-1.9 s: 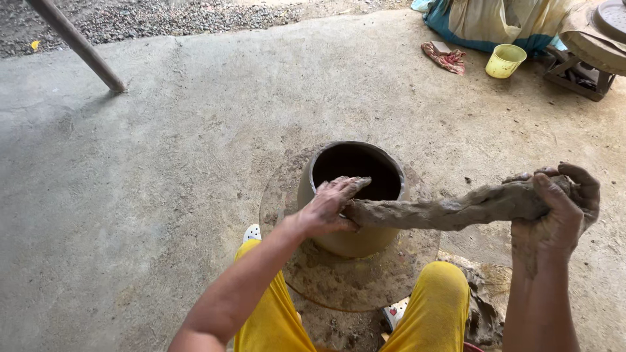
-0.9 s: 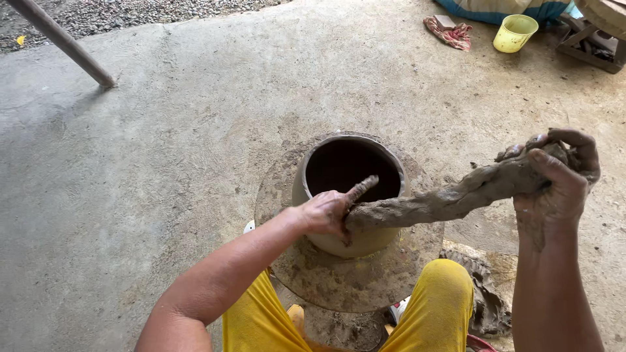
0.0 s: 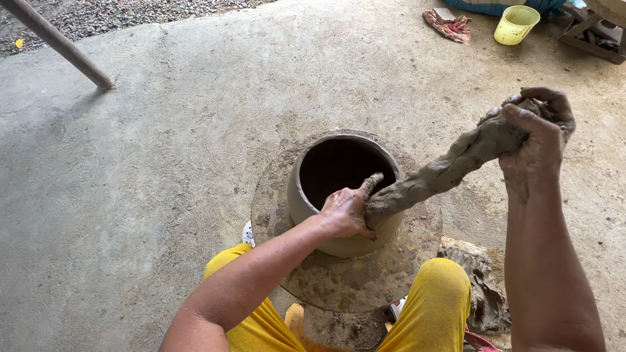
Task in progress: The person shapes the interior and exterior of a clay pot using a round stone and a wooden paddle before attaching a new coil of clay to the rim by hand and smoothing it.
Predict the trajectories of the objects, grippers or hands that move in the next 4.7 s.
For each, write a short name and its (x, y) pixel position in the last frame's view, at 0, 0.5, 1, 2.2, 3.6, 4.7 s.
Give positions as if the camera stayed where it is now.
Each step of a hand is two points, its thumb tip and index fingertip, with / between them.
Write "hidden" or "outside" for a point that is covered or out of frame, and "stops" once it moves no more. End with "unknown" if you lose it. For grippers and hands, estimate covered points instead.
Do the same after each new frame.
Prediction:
long clay coil: (456, 164) (453, 150) (454, 149) (425, 188) (385, 202) (392, 192)
left hand: (374, 242)/(378, 170) (392, 232)/(385, 162) (394, 225)/(385, 166) (353, 243)/(384, 180) (350, 245)/(375, 177) (386, 231)/(379, 158)
right hand: (509, 108)/(529, 93) (498, 94)/(515, 80) (497, 97)/(513, 84) (482, 141)/(502, 132) (444, 153)/(459, 146) (439, 135)/(453, 129)

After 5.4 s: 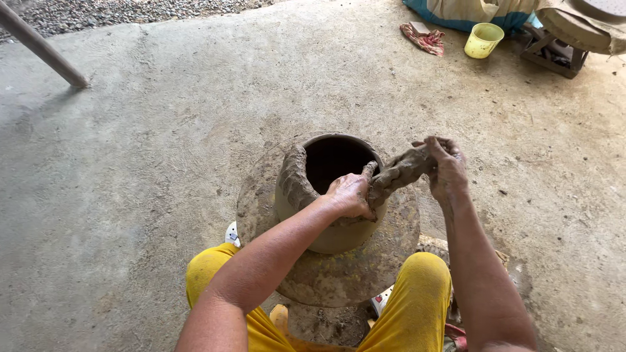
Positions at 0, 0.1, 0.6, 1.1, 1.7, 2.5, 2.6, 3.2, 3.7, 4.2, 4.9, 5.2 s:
long clay coil: (383, 186) (385, 185) (373, 204) (365, 206) (361, 207) (380, 191) (382, 186) (374, 185) (367, 197) (357, 207) (362, 206) (363, 205)
left hand: (373, 220)/(367, 174) (371, 222)/(364, 184) (353, 231)/(365, 184) (338, 240)/(360, 181) (346, 240)/(364, 173) (376, 229)/(371, 160) (378, 227)/(363, 176) (373, 224)/(351, 175) (354, 230)/(361, 164) (341, 243)/(367, 177) (347, 241)/(366, 170) (353, 239)/(362, 178)
right hand: (433, 138)/(432, 139) (434, 145)/(434, 145) (412, 172)/(417, 177) (393, 173)/(400, 178) (384, 174)/(392, 179) (386, 155)/(393, 161) (397, 143)/(395, 149) (386, 203)/(410, 194) (409, 185)/(413, 167) (376, 207)/(375, 194) (417, 194)/(427, 187) (385, 217)/(413, 211)

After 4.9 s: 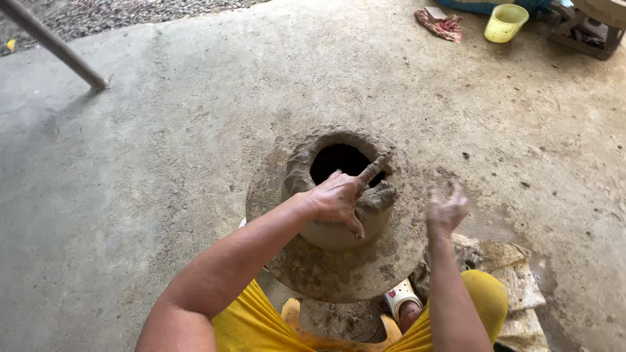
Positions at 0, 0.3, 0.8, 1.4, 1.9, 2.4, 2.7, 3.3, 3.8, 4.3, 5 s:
left hand: (356, 236)/(376, 163) (363, 234)/(372, 171) (370, 236)/(369, 184) (371, 225)/(363, 187) (376, 223)/(367, 168) (390, 212)/(373, 159) (396, 210)/(371, 172) (340, 223)/(336, 196) (362, 198)/(362, 190) (343, 205)/(344, 173) (358, 202)/(356, 200)
right hand: (432, 186)/(444, 178) (399, 209)/(429, 202) (395, 228)/(428, 223) (426, 196)/(462, 196) (397, 209)/(433, 199) (395, 213)/(430, 205) (392, 212)/(429, 205) (402, 170)/(395, 165) (400, 219)/(392, 208) (409, 192)/(409, 188) (384, 222)/(384, 214)

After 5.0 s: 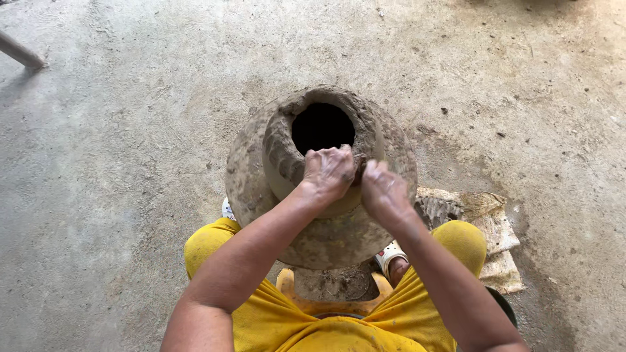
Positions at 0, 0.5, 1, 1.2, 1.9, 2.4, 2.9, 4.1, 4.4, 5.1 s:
left hand: (346, 164)/(343, 162) (328, 186)/(338, 140) (364, 173)/(341, 156) (360, 173)/(349, 141) (347, 174)/(346, 126) (332, 140)/(295, 119) (281, 142)/(254, 117) (257, 160)/(245, 142) (265, 169)/(253, 157) (339, 187)/(273, 151)
right hand: (373, 182)/(373, 174) (402, 129)/(398, 121) (377, 167)/(377, 183) (350, 234)/(335, 225) (394, 137)/(385, 128) (383, 176)/(390, 158) (311, 227)/(306, 222) (331, 174)/(317, 165) (324, 178)/(314, 172) (483, 160)/(490, 154)

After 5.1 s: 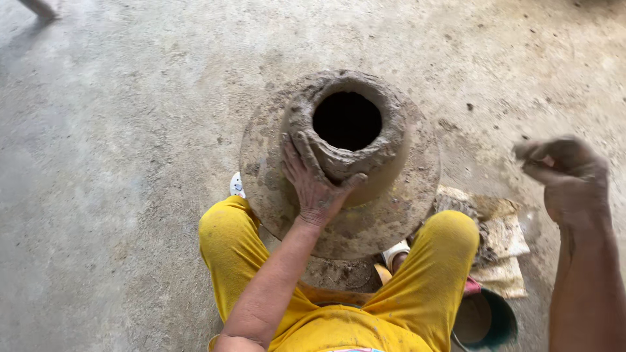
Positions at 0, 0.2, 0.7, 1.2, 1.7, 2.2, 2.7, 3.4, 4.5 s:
round pottery turntable: (340, 167) (345, 167) (357, 173) (335, 173) (339, 176) (333, 169) stops
left hand: (362, 178)/(299, 135) (354, 179)/(294, 134) (316, 129)/(268, 88) (364, 109)/(392, 44) (377, 90)/(413, 47) (375, 80)/(407, 57) (380, 89)/(405, 63) (371, 96)/(397, 67) (378, 96)/(407, 76)
right hand: (519, 166)/(527, 161) (557, 198)/(550, 200) (504, 191)/(503, 198) (402, 203)/(410, 192) (367, 242)/(383, 240) (337, 265)/(337, 249) (382, 237)/(384, 216) (387, 215)/(394, 200) (376, 237)/(384, 214)

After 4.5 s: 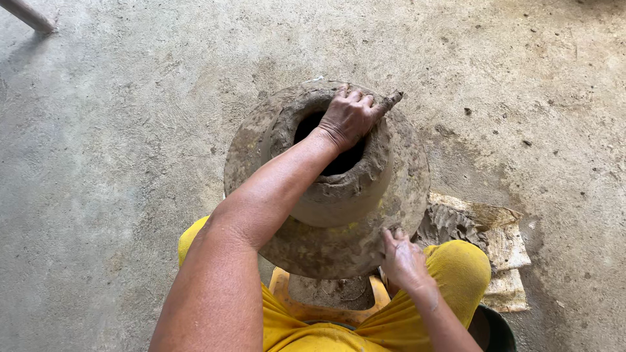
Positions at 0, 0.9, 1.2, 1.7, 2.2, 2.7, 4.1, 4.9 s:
left hand: (374, 109)/(403, 89) (361, 126)/(382, 81) (370, 107)/(397, 91) (366, 123)/(381, 76) (363, 101)/(394, 81) (369, 107)/(397, 81) (365, 105)/(391, 76) (369, 114)/(392, 74)
right hand: (376, 256)/(384, 230) (373, 257)/(381, 238) (387, 242)/(390, 218) (369, 262)/(378, 233) (359, 254)/(369, 226) (363, 261)/(376, 226) (366, 255)/(381, 224) (367, 256)/(379, 227)

